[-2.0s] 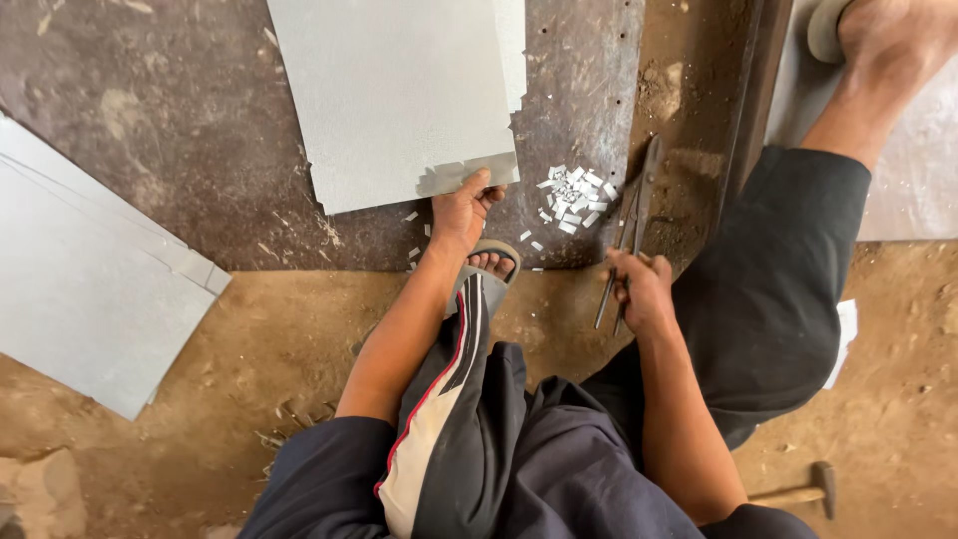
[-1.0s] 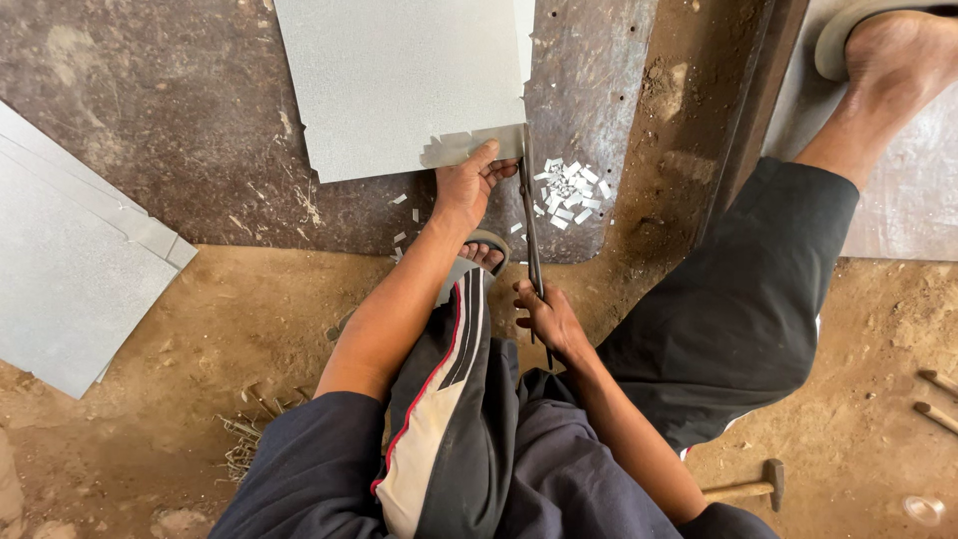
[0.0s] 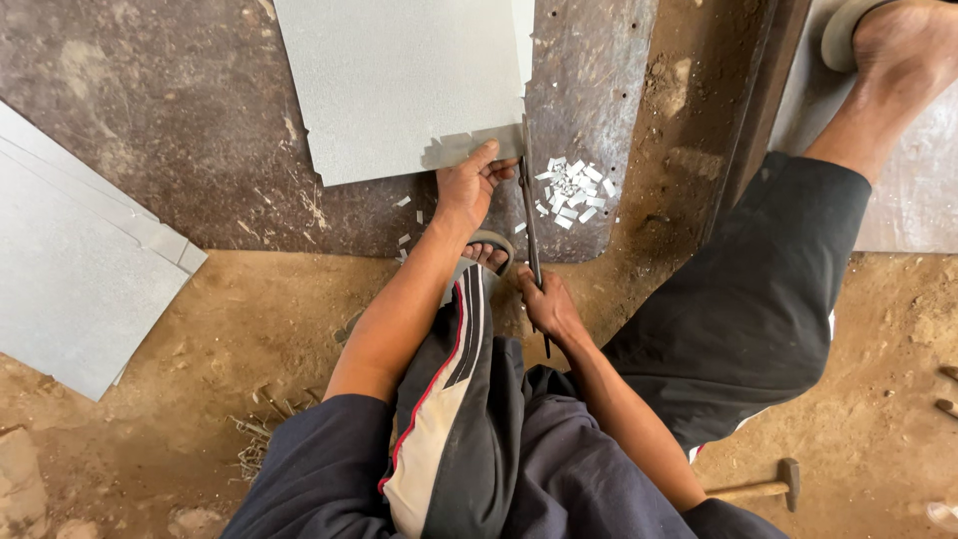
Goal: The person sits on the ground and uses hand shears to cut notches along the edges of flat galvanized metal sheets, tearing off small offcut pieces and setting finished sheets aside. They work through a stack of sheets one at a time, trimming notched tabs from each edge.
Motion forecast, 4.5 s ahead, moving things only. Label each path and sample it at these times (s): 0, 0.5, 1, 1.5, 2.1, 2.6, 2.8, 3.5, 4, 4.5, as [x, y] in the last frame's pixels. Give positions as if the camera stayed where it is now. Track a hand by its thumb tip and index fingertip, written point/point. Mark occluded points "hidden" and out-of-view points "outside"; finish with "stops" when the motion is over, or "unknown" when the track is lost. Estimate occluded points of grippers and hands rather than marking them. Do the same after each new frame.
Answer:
long metal hand shears: [531, 225] [531, 227] [572, 205] [519, 183] [495, 163] [476, 160] [480, 161] [628, 181] [630, 194] [630, 194]
large galvanized metal sheet: [403, 81] [403, 86] [356, 118] [346, 134] [348, 135] [341, 134] [335, 121] [382, 88] [393, 70] [390, 85]
small notched metal template strip: [472, 147] [468, 150] [384, 166] [364, 160] [362, 153] [355, 148] [348, 146] [422, 126] [438, 129] [432, 129]
left hand: [501, 119]/[506, 114] [500, 123]/[504, 119] [403, 167]/[402, 169] [383, 168]/[386, 173] [380, 163]/[383, 175] [373, 153]/[375, 164] [367, 149]/[368, 159] [439, 131]/[442, 145] [442, 132]/[461, 147] [440, 129]/[458, 147]
right hand: [515, 256]/[520, 288] [516, 263]/[515, 287] [569, 266]/[579, 286] [544, 199]/[557, 191] [516, 176]/[539, 172] [493, 174]/[518, 175] [505, 171]/[558, 162] [604, 237]/[609, 252] [537, 163]/[529, 170] [503, 130]/[517, 144]

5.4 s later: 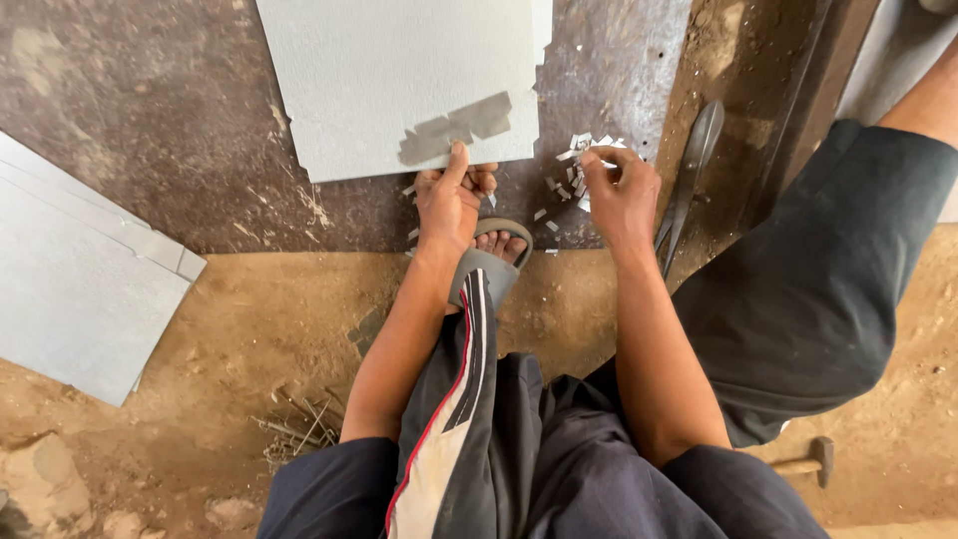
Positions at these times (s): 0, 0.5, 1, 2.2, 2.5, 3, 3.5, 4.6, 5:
large galvanized metal sheet: [401, 81] [409, 56] [407, 52] [480, 111] [474, 106] [396, 49] [412, 78] [408, 85] [404, 86]
small notched metal template strip: [455, 129] [465, 126] [459, 216] [447, 218] [447, 218] [447, 218] [447, 218] [447, 218] [462, 215]
left hand: [459, 127]/[482, 144] [486, 160]/[476, 133] [446, 197]/[452, 178] [89, 90]/[152, 115] outside/[217, 42] [330, 131]/[289, 84] [323, 165]/[297, 142] [343, 180]/[302, 139] [441, 216]/[456, 195]
right hand: [577, 135]/[576, 138] [537, 91]/[521, 114] [534, 89]/[536, 123] [497, 153]/[506, 150] [499, 139]/[515, 148] [495, 130]/[520, 142] [517, 151]/[548, 116] [507, 153]/[530, 100] [508, 156]/[529, 98]

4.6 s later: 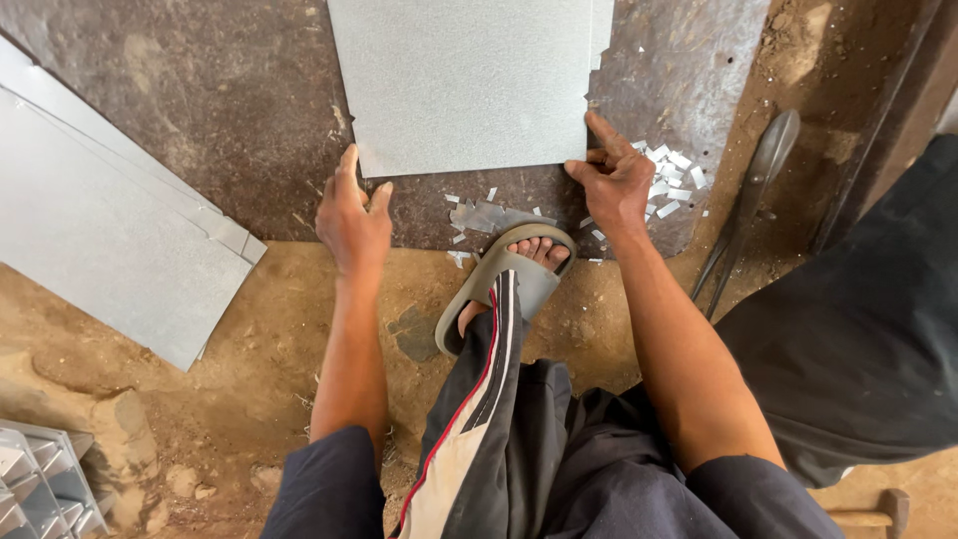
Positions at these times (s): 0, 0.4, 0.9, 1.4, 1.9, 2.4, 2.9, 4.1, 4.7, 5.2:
long metal hand shears: [748, 202] [748, 202] [748, 202] [748, 202] [748, 202] [748, 202] [748, 202] [748, 202] [746, 220] [722, 217]
large galvanized metal sheet: [464, 82] [459, 84] [457, 63] [456, 73] [454, 84] [455, 88] [458, 89] [460, 90] [460, 79] [460, 67]
small notched metal template strip: [497, 219] [508, 215] [500, 227] [539, 142] [546, 147] [544, 147] [530, 150] [531, 149] [536, 149] [540, 143]
left hand: [396, 174]/[359, 133] [488, 215]/[505, 194] [485, 227]/[484, 215] [545, 134]/[548, 115] [543, 158]/[559, 145] [548, 166]/[560, 148] [518, 161]/[514, 154] [554, 141]/[555, 133] [556, 143]/[559, 127] [562, 135]/[574, 123]
right hand: [560, 154]/[587, 99] [560, 156]/[586, 98] [558, 154]/[584, 95] [561, 156]/[586, 93] [560, 157]/[585, 94] [560, 157]/[584, 94] [565, 139]/[593, 117] [665, 191]/[711, 174] [698, 261]/[716, 259] [665, 274]/[642, 296]

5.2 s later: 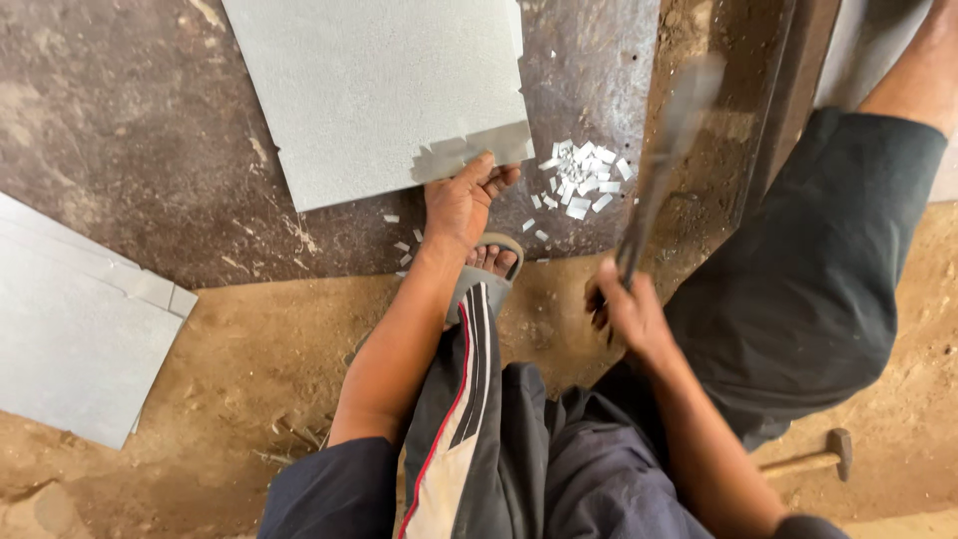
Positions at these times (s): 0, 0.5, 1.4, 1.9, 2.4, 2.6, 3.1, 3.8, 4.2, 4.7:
long metal hand shears: [648, 202] [547, 223] [549, 233] [549, 224] [529, 226] [527, 226] [512, 233] [512, 232] [579, 266] [617, 202]
large galvanized metal sheet: [382, 87] [387, 82] [384, 78] [393, 80] [400, 88] [398, 85] [404, 88] [408, 91] [408, 84] outside
small notched metal template strip: [472, 153] [475, 145] [475, 143] [485, 133] [489, 133] [488, 136] [494, 129] [495, 130] [493, 128] [491, 158]
left hand: [492, 142]/[501, 130] [499, 131]/[505, 128] [492, 132]/[498, 125] [467, 123]/[463, 108] [473, 120]/[469, 108] [472, 122]/[469, 108] [478, 116]/[472, 118] [477, 116]/[472, 115] [468, 113]/[476, 120] [476, 169]/[439, 134]
right hand: [607, 261]/[590, 285] [549, 292]/[539, 292] [543, 287]/[558, 309] [552, 293]/[537, 287] [529, 281]/[536, 296] [520, 282]/[543, 304] [518, 295]/[517, 304] [501, 286]/[524, 309] [594, 319]/[570, 322] [595, 234]/[571, 243]

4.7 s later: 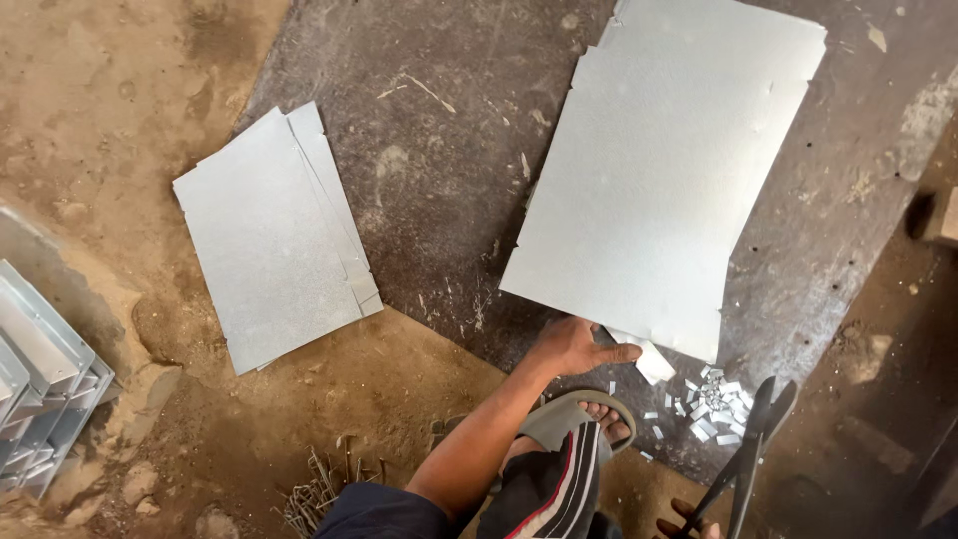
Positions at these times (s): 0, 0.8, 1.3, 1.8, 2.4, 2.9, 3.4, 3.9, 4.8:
long metal hand shears: [741, 464] [722, 442] [661, 390] [653, 380] [641, 383] [729, 438] [772, 467] stops
large galvanized metal sheet: [659, 187] [562, 250] [551, 276] [548, 286] [543, 289] [562, 275] [611, 260] [650, 206] [644, 184]
left hand: [634, 360]/[609, 317] [536, 295]/[523, 298] [526, 296]/[517, 300] [523, 302]/[517, 303] [522, 305]/[517, 303] [559, 311]/[556, 305] [624, 314]/[630, 318] [624, 300]/[632, 308] [622, 303]/[632, 315]
right hand: [706, 480]/[673, 474] [729, 501]/[721, 497] [686, 414]/[693, 420] [686, 398]/[734, 418] [677, 404]/[724, 422] [742, 494]/[732, 504] [789, 468]/[795, 467] [706, 347]/[699, 346] [670, 333]/[668, 345]

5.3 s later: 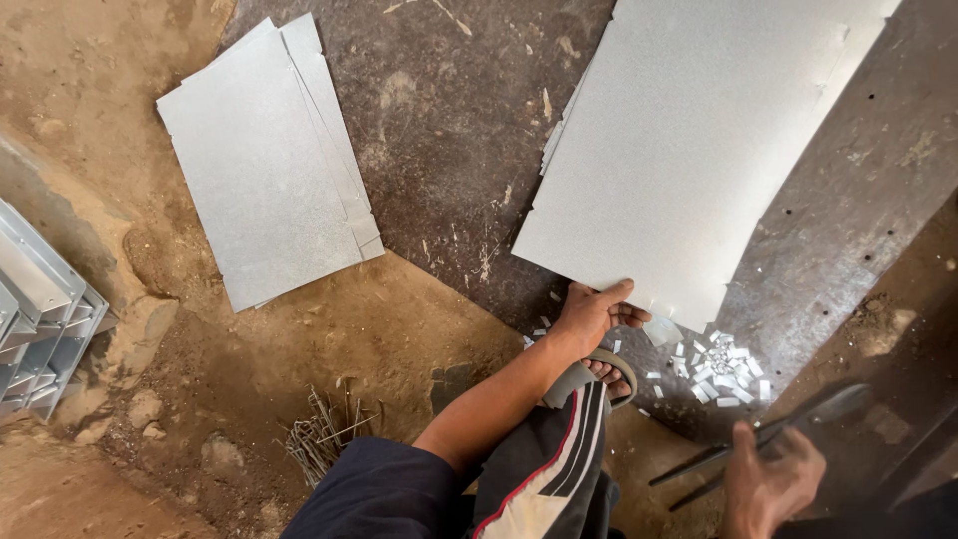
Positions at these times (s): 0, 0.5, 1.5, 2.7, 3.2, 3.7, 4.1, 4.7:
long metal hand shears: [763, 439] [782, 455] [725, 435] [657, 395] [685, 415] [688, 410] [676, 409] [667, 415]
large galvanized metal sheet: [681, 157] [639, 212] [643, 240] [637, 239] [609, 262] [591, 272] [579, 270] [582, 271]
left hand: [638, 272]/[644, 287] [643, 288]/[651, 293] [657, 289]/[653, 278] [641, 268]/[627, 248] [595, 287]/[585, 256] [577, 296]/[567, 267] [569, 291]/[560, 265] [568, 289]/[559, 266]
right hand: [740, 420]/[764, 432] [723, 447]/[737, 482] [680, 489]/[655, 473] [635, 438]/[611, 450] [713, 473]/[730, 492] [747, 456]/[738, 446] [723, 458]/[731, 465] [683, 449]/[716, 469]

